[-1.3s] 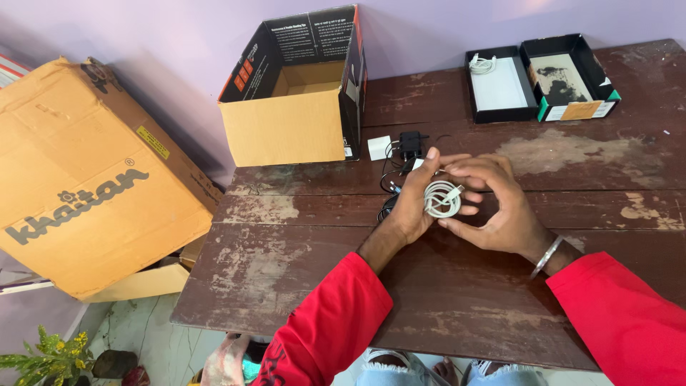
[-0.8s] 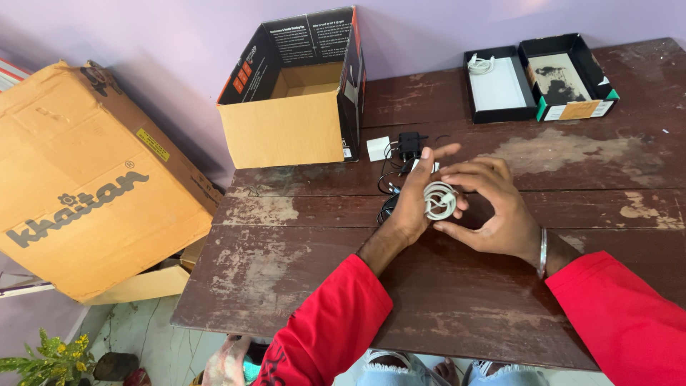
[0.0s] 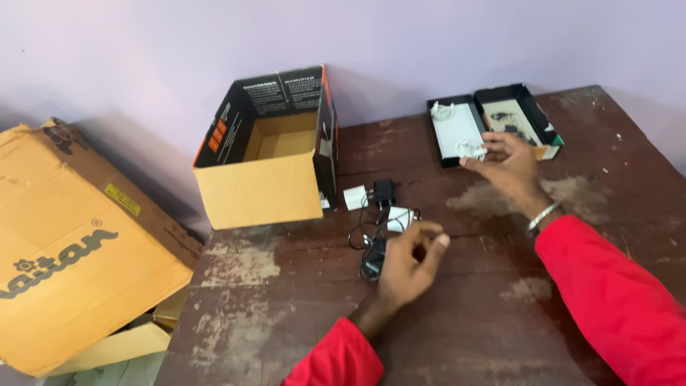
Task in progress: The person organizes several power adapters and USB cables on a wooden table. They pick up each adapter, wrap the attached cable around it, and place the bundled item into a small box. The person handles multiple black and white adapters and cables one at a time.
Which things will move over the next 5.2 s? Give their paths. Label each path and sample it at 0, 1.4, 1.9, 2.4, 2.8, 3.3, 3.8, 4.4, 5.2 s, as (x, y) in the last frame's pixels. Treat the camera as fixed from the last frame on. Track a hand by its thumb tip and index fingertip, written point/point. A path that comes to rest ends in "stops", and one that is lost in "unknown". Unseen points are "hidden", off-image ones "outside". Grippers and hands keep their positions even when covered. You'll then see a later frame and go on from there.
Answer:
coiled white USB cable: (471, 150) (465, 114) (465, 107) stops
black power adapter with cable: (374, 259) (374, 259) (374, 259) (387, 227) (386, 223) (437, 252) (537, 178) (455, 230) (402, 204)
left hand: (443, 240)/(438, 232) (476, 281)/(474, 273) (365, 172)/(366, 160) (403, 244)/(397, 184) (391, 188)/(387, 161) (401, 189)/(408, 185) (403, 191)/(427, 206) (445, 228)/(433, 190) (405, 194)/(395, 172)
right hand: (466, 163)/(481, 139) (487, 105)/(479, 101) (466, 175)/(465, 167) (433, 213)/(424, 211) (456, 205)/(449, 187) (431, 244)/(428, 211) (546, 159)/(552, 146) (439, 232)/(456, 186) (487, 195)/(480, 171)

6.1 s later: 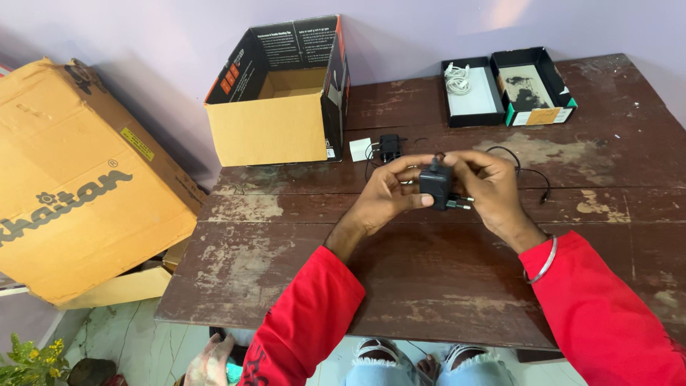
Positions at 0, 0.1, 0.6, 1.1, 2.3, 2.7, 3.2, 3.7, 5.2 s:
black power adapter with cable: (435, 186) (436, 186) (420, 165) (420, 169) (417, 160) (443, 181) (441, 169) (424, 167) (406, 160)
left hand: (433, 203)/(438, 158) (434, 202)/(437, 154) (421, 178)/(413, 142) (419, 180)/(415, 145) (413, 163)/(408, 144) (425, 185)/(439, 166) (427, 176)/(427, 160) (420, 175)/(411, 150) (388, 148)/(390, 139)
right hand: (450, 161)/(443, 156) (448, 167)/(440, 160) (442, 185)/(435, 185) (455, 166)/(447, 154) (432, 181)/(433, 186) (451, 178)/(438, 158) (442, 185)/(436, 175) (434, 194)/(428, 184) (443, 198)/(431, 209)

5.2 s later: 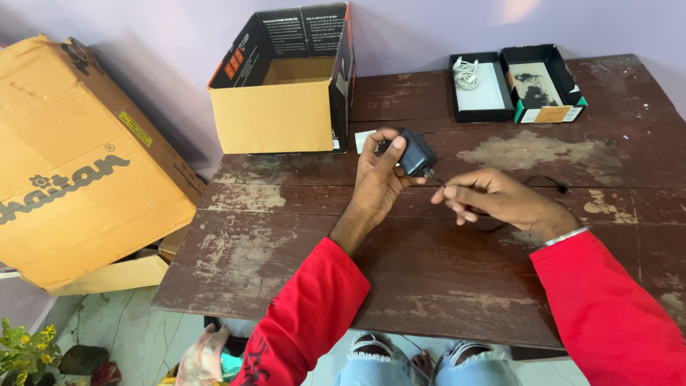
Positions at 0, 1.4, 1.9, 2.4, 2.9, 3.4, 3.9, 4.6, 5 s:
black power adapter with cable: (414, 153) (439, 195) (429, 187) (424, 171) (399, 148) (404, 148) (413, 148) (417, 151) (418, 154)
left hand: (395, 140)/(398, 131) (440, 194)/(430, 158) (434, 200)/(425, 182) (429, 184)/(420, 166) (404, 149)/(397, 144) (401, 150)/(396, 143) (408, 153)/(400, 127) (409, 153)/(415, 149) (411, 155)/(416, 154)
right hand: (449, 193)/(436, 205) (453, 187)/(442, 181) (443, 187)/(438, 173) (466, 167)/(453, 164) (423, 196)/(409, 210) (425, 191)/(413, 204) (438, 177)/(430, 174) (451, 164)/(448, 159) (448, 168)/(446, 150)

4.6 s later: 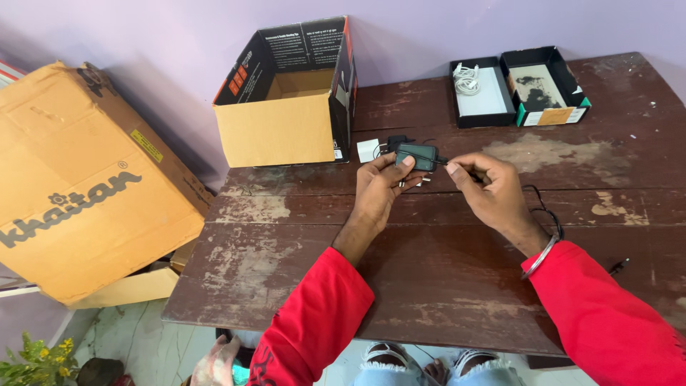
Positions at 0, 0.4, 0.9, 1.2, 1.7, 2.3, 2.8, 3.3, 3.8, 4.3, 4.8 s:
black power adapter with cable: (417, 158) (418, 161) (417, 160) (416, 160) (421, 161) (429, 162) (435, 166) (426, 157) (439, 167) (433, 171) (419, 165)
left hand: (408, 160)/(415, 156) (410, 162)/(416, 161) (410, 162)/(394, 151) (410, 161)/(397, 152) (407, 158)/(398, 153) (413, 157)/(429, 159) (419, 166)/(433, 166) (412, 160)/(423, 153) (421, 168)/(436, 165) (429, 180)/(415, 165) (404, 155)/(408, 148)
right hand: (450, 169)/(448, 165) (447, 174)/(445, 156) (450, 171)/(448, 163) (450, 168)/(449, 161) (452, 168)/(451, 163) (459, 170)/(456, 172) (459, 171)/(457, 177) (468, 158)/(467, 149) (465, 171)/(459, 166) (494, 140)/(489, 135) (440, 201)/(434, 175)

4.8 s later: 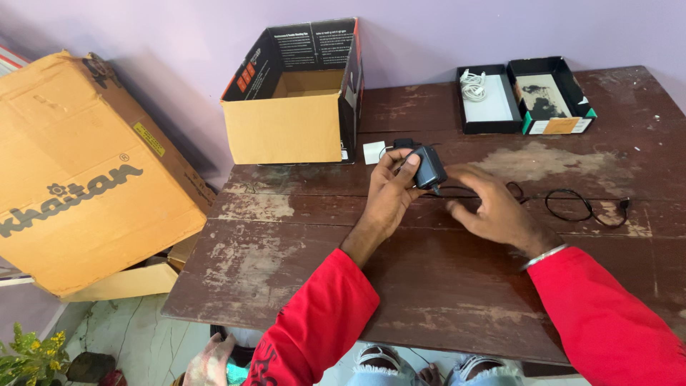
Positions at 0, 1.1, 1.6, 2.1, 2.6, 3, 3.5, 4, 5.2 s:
black power adapter with cable: (427, 167) (444, 203) (440, 193) (442, 190) (440, 188) (443, 183) (446, 186) (436, 191) (436, 184)
left hand: (412, 157)/(416, 150) (448, 181)/(456, 168) (440, 177)/(441, 161) (436, 189)/(433, 174) (437, 187)/(433, 176) (440, 183)/(437, 171) (441, 187)/(433, 174) (431, 191)/(425, 181) (426, 182)/(425, 170)
right hand: (447, 205)/(441, 179) (452, 195)/(448, 203) (445, 192)/(442, 199) (447, 196)/(441, 189) (447, 195)/(440, 185) (452, 189)/(445, 184) (451, 190)/(445, 186) (443, 194)/(438, 191) (463, 187)/(455, 193)

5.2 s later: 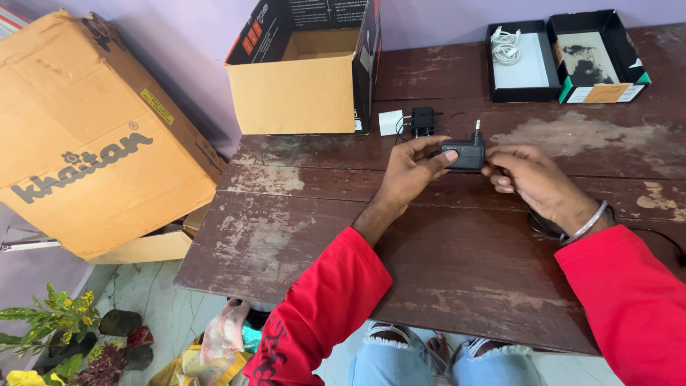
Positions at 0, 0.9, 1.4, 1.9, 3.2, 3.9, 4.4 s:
black power adapter with cable: (463, 155) (457, 153) (458, 135) (493, 181) (445, 136) (476, 168) (471, 185)
left hand: (452, 154)/(451, 141) (456, 157)/(443, 139) (443, 134)/(445, 133) (480, 172)/(491, 164) (434, 137)/(425, 133) (462, 159)/(474, 150) (470, 191)/(473, 167)
right hand: (493, 160)/(484, 166) (495, 143)/(482, 151) (479, 162)/(466, 177) (506, 181)/(500, 185) (464, 170)/(454, 177) (502, 160)/(493, 161) (498, 146)/(492, 161)

